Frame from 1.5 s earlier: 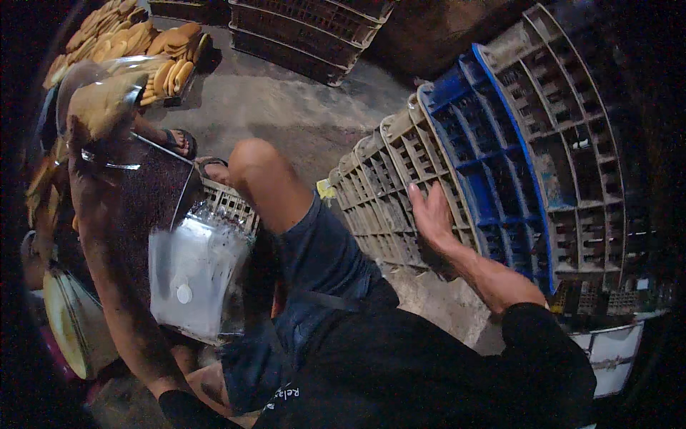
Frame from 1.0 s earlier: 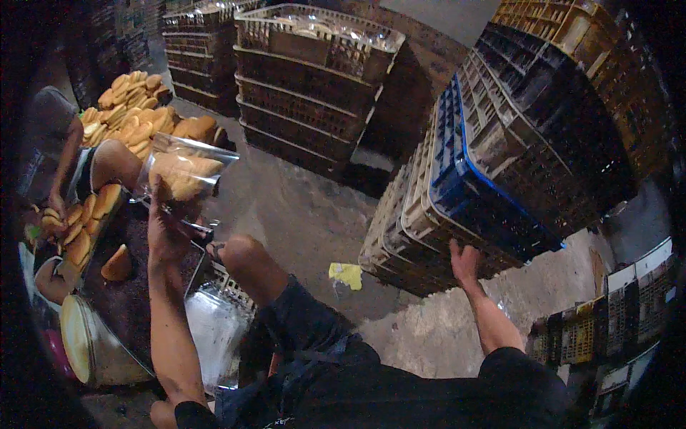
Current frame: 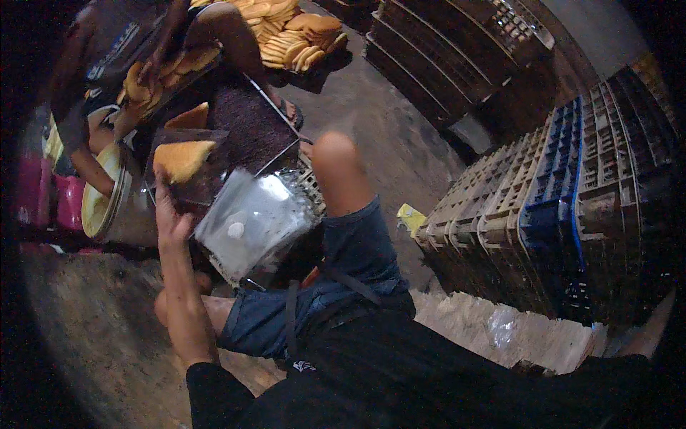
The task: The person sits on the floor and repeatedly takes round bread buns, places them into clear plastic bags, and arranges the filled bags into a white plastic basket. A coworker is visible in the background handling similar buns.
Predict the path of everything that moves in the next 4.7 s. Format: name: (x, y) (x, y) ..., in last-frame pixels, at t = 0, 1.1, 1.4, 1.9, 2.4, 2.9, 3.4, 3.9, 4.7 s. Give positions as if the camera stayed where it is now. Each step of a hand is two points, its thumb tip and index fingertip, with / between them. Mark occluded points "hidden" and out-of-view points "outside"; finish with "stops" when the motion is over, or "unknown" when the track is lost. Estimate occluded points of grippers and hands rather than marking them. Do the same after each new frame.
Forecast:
white perforated plastic basket: hidden (420, 66) (385, 109) (385, 143) (361, 112) stops
bread bun in a clear bag: (183, 160) (151, 188) (172, 179) (200, 159) (331, 101) (326, 115) (335, 118) stops
clear plastic bag: hidden hidden hidden hidden hidden hidden (204, 180) (160, 160) (166, 186)
left hand: (158, 164)/(178, 154) (129, 201)/(145, 188) (150, 184)/(166, 177) (178, 153)/(195, 154) (258, 119)/(255, 135) (258, 219)/(250, 238) (206, 201)/(231, 198) (114, 176)/(118, 179) (126, 209)/(135, 207)
right hand: (556, 189)/(568, 185) (497, 38)/(516, 49) (434, 144)/(452, 131) (404, 230)/(409, 214) (329, 105)/(342, 83) (317, 99)/(323, 90) (261, 159)/(262, 164) (184, 127)/(193, 127) (218, 124)/(214, 109)

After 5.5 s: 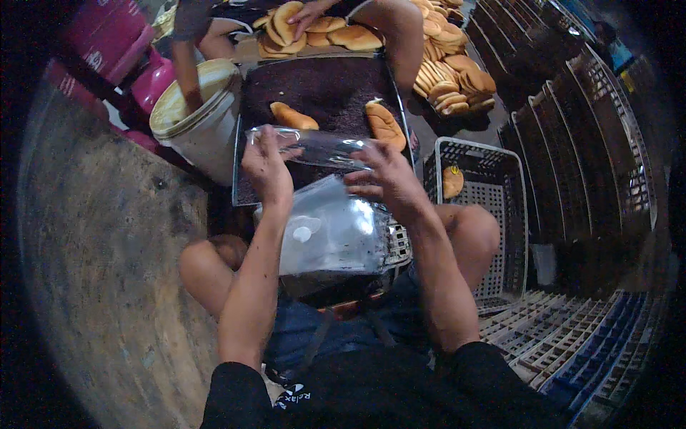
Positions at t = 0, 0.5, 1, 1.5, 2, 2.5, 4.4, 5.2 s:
folded bread bun: (293, 117) (293, 117) (324, 109) (358, 136) (333, 140) (358, 109) (456, 177) (456, 177)
clear plastic bag: (313, 148) (263, 151) (256, 140) (258, 139) (315, 140) (354, 109) (456, 177) (456, 177)
folded bread bun: hidden hidden hidden hidden hidden hidden (320, 80) (291, 88)
clear plastic bag: hidden hidden hidden hidden hidden hidden (340, 158) (255, 140)
left hand: (265, 125)/(277, 130) (202, 155)/(220, 149) (200, 160)/(221, 146) (197, 156)/(217, 154) (242, 145)/(258, 132) (325, 107)/(339, 107) (288, 164)/(325, 171) (206, 158)/(221, 153)
right hand: (367, 147)/(374, 139) (308, 155)/(324, 146) (332, 119)/(345, 108) (379, 121)/(391, 104) (375, 126)/(380, 114) (370, 160)/(380, 106) (401, 184)/(392, 187) (305, 97)/(298, 81)

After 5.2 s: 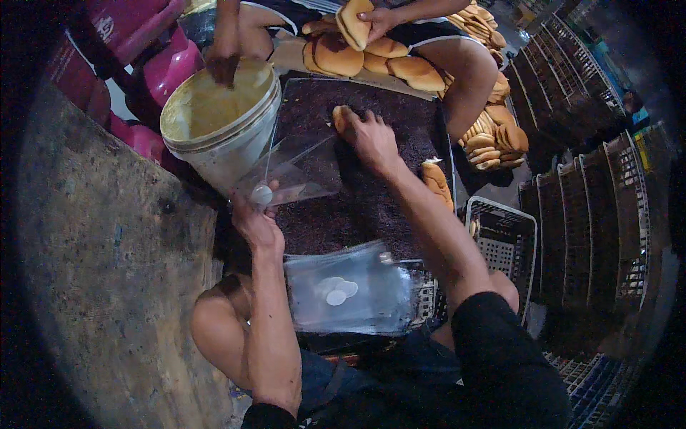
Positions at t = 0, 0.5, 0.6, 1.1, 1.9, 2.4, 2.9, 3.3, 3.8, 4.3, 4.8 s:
folded bread bun: (342, 119) (406, 165) (430, 204) (409, 236) (475, 236) (490, 242) stops
clear plastic bag: (292, 175) (295, 178) (295, 185) (397, 237) (473, 237) (490, 242) stops
folded bread bun: hidden hidden hidden hidden hidden hidden hidden (367, 126) (367, 126) (341, 117) (402, 160)
clear plastic bag: hidden hidden hidden hidden hidden (406, 269) (456, 248) (414, 256) (248, 165) (227, 196) (293, 193)
left hand: (230, 189)/(246, 180) (219, 190)/(227, 174) (212, 189)/(224, 176) (355, 229)/(367, 205) (365, 308)/(337, 314) (423, 298)/(404, 302) (341, 263)/(324, 274) (343, 220)/(373, 228) (226, 191)/(247, 185) (199, 220)/(216, 203) (213, 199)/(236, 192)
right hand: (354, 131)/(350, 111) (431, 160)/(447, 136) (463, 194)/(468, 164) (446, 230)/(466, 201) (480, 234)/(500, 232) (432, 295)/(437, 281) (482, 237)/(473, 235) (431, 269)/(425, 257) (396, 177)/(418, 146) (343, 124)/(348, 112) (425, 154)/(440, 144)

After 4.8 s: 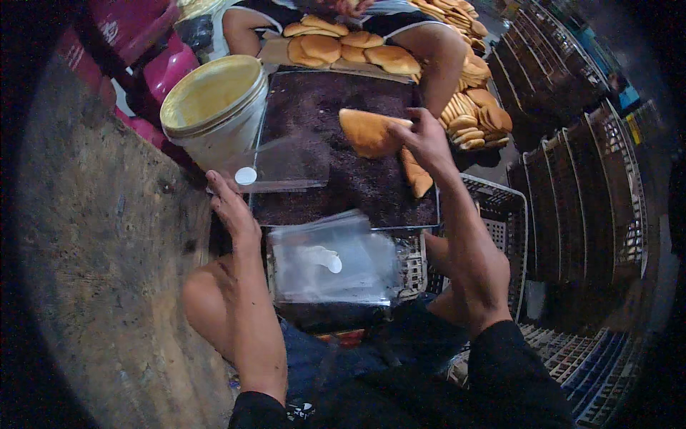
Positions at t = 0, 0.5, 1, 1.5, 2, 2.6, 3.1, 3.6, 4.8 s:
long folded bread bun: (416, 174) (416, 174) (416, 174) (416, 174) (416, 174) (416, 174) (419, 154) (425, 192) (499, 220)
folded bread bun: (373, 132) (380, 175) (435, 156) (478, 217) (486, 217) stops
clear plastic bag: (277, 167) (366, 176) (433, 160) (478, 217) (486, 217) stops
clear plastic bag: hidden hidden hidden hidden (415, 227) (366, 223) (299, 186) (342, 192) (499, 220)
left hand: (206, 175)/(227, 172) (315, 185)/(333, 171) (426, 156)/(424, 161) (344, 280)/(321, 281) (398, 234)/(402, 268) (306, 206)/(316, 209) (242, 188)/(268, 184) (270, 176)/(291, 169) (351, 276)/(326, 286)
right hand: (393, 124)/(409, 116) (417, 164)/(430, 146) (438, 194)/(462, 146) (479, 217)/(495, 216) (454, 249)/(459, 237) (422, 234)/(415, 234) (423, 185)/(430, 166) (469, 179)/(455, 167) (495, 226)/(513, 226)

